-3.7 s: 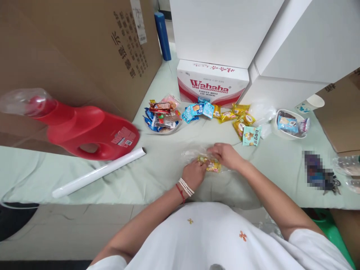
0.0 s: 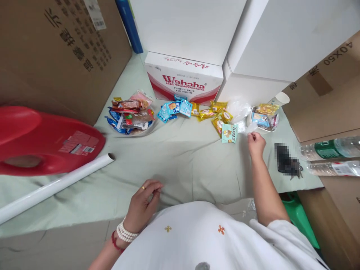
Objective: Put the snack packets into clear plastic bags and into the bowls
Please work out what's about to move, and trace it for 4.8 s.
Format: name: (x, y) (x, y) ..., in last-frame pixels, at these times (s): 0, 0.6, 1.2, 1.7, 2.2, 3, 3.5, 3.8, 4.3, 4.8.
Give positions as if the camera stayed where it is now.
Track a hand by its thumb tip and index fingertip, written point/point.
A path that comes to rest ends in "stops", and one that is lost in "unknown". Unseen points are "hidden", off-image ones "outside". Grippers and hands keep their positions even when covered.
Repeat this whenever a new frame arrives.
clear plastic wrap: (250, 129) (205, 172) (195, 168) (193, 168) (188, 165) (184, 170) (186, 171) (184, 183) (187, 177) (187, 178)
left hand: (159, 190)/(164, 188) (201, 174)/(201, 175) (191, 169)/(192, 172) (185, 174)/(186, 174) (184, 170)/(182, 177) (178, 170)/(175, 168) (186, 162)/(185, 172) (184, 168)/(178, 185) (183, 172)/(191, 185) (181, 168)/(188, 176)
right hand: (248, 133)/(247, 135) (212, 170)/(214, 176) (199, 172)/(201, 172) (210, 162)/(208, 171) (188, 174)/(191, 178) (195, 168)/(192, 167) (196, 178)/(196, 163) (195, 168)/(193, 166) (202, 158)/(201, 158) (187, 172)/(190, 161)

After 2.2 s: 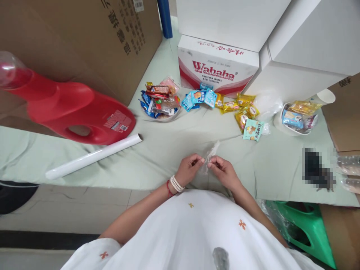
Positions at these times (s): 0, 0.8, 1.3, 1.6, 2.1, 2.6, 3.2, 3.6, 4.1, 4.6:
clear plastic wrap: (210, 155) (205, 159) (208, 160) (205, 171) (208, 166) (207, 167) (206, 160) (208, 164) stops
left hand: (206, 159)/(202, 165) (199, 158)/(196, 156) (208, 152)/(205, 162) (206, 157)/(197, 172) (204, 161)/(208, 175) (202, 157)/(206, 166) (202, 158)/(202, 170) (200, 157)/(203, 155) (205, 149)/(203, 153) (192, 148)/(192, 151)
right hand: (209, 164)/(210, 168) (215, 159)/(212, 158) (216, 169)/(217, 154) (217, 160)/(215, 157) (224, 151)/(223, 151) (208, 162)/(210, 152) (210, 168)/(209, 160) (216, 176)/(207, 156) (215, 168)/(214, 160) (225, 154)/(224, 155)

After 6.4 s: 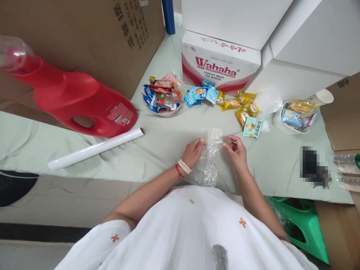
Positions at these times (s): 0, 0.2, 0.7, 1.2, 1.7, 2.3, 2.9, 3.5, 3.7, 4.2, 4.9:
clear plastic wrap: (210, 156) (209, 157) (207, 148) (206, 143) (204, 144) (202, 148) (199, 145) (198, 147) (197, 149) (206, 154) (206, 154)
yellow snack packet: (231, 103) (231, 103) (231, 103) (231, 103) (231, 103) (231, 103) (231, 103) (231, 103) (231, 103) (231, 103) (232, 129)
left hand: (202, 139)/(206, 147) (205, 142)/(210, 147) (189, 133)/(196, 136) (194, 138)/(188, 130) (183, 126)/(185, 131) (184, 147)/(182, 129) (176, 140)/(171, 128) (174, 147)/(165, 132) (175, 146)/(170, 134) (184, 161)/(188, 148) (185, 164)/(188, 147)
right hand: (223, 143)/(226, 137) (216, 142)/(219, 137) (233, 133)/(235, 135) (234, 131)/(236, 124) (233, 137)/(235, 126) (234, 138)/(235, 129) (227, 150)/(226, 140) (226, 147)/(228, 149) (226, 148)/(228, 146) (247, 145)/(248, 146) (232, 134)/(233, 125)

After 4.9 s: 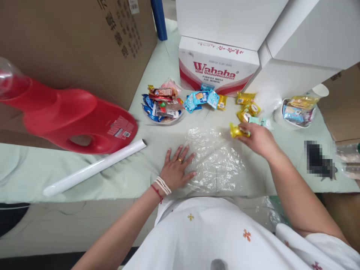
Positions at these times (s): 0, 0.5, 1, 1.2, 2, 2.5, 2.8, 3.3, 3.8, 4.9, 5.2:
clear plastic wrap: (214, 160) (214, 160) (211, 154) (210, 147) (212, 149) (213, 158) (211, 161) (221, 157) (221, 152) (306, 107) hidden
yellow snack packet: (238, 131) (216, 160) (216, 162) (216, 162) (219, 161) (212, 159) (213, 161) (221, 156) (220, 151) (306, 107) (305, 110)
left hand: (194, 172)/(195, 154) (185, 190)/(193, 177) (188, 162)/(187, 164) (185, 147)/(185, 147) (209, 165)/(216, 157) (203, 167)/(206, 169) (188, 151)/(185, 146) (215, 160)/(217, 160) (210, 158)/(215, 154) (178, 175)/(178, 172) (178, 176)/(179, 173)
right hand: (239, 136)/(238, 127) (223, 175)/(221, 160) (236, 164)/(234, 164) (231, 155)/(230, 156) (214, 137)/(216, 126) (221, 166)/(209, 165) (220, 166)/(208, 163) (227, 169)/(219, 164) (219, 161)/(212, 159) (312, 107)/(309, 111) unknown

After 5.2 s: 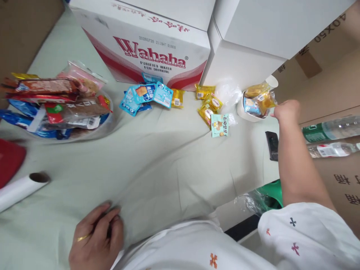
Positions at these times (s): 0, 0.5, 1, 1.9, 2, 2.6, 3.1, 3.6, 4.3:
yellow snack packet: (264, 102) (263, 110) stops
clear plastic wrap: (232, 120) (232, 120) (232, 120) (201, 165) (197, 164) (192, 178) (184, 177) (185, 176) (181, 177)
left hand: (119, 216)/(121, 211) (120, 217)/(123, 210) (120, 216)/(124, 210) (197, 184)/(195, 179) (193, 179)/(192, 179) (164, 196)/(163, 200) (168, 200)/(163, 201) (153, 193)/(156, 189) (154, 185)/(150, 187)

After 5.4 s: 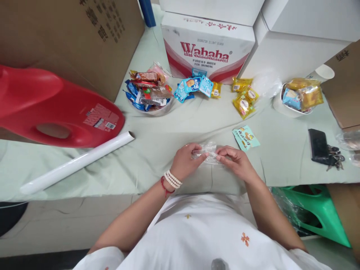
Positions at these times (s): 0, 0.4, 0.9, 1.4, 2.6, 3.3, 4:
clear plastic wrap: (209, 153) (208, 150) (207, 150) (213, 145) (216, 159) (205, 142) (204, 137)
left hand: (205, 154)/(201, 151) (204, 146)/(196, 149) (193, 136)/(190, 140) (218, 167)/(217, 164) (181, 123)/(181, 130) (192, 140)/(191, 149) (177, 128)/(175, 135)
right hand: (217, 157)/(219, 162) (221, 159)/(222, 163) (228, 157)/(221, 152) (229, 161)/(227, 155) (244, 158)/(246, 159) (251, 140)/(236, 144) (231, 141)/(233, 145)

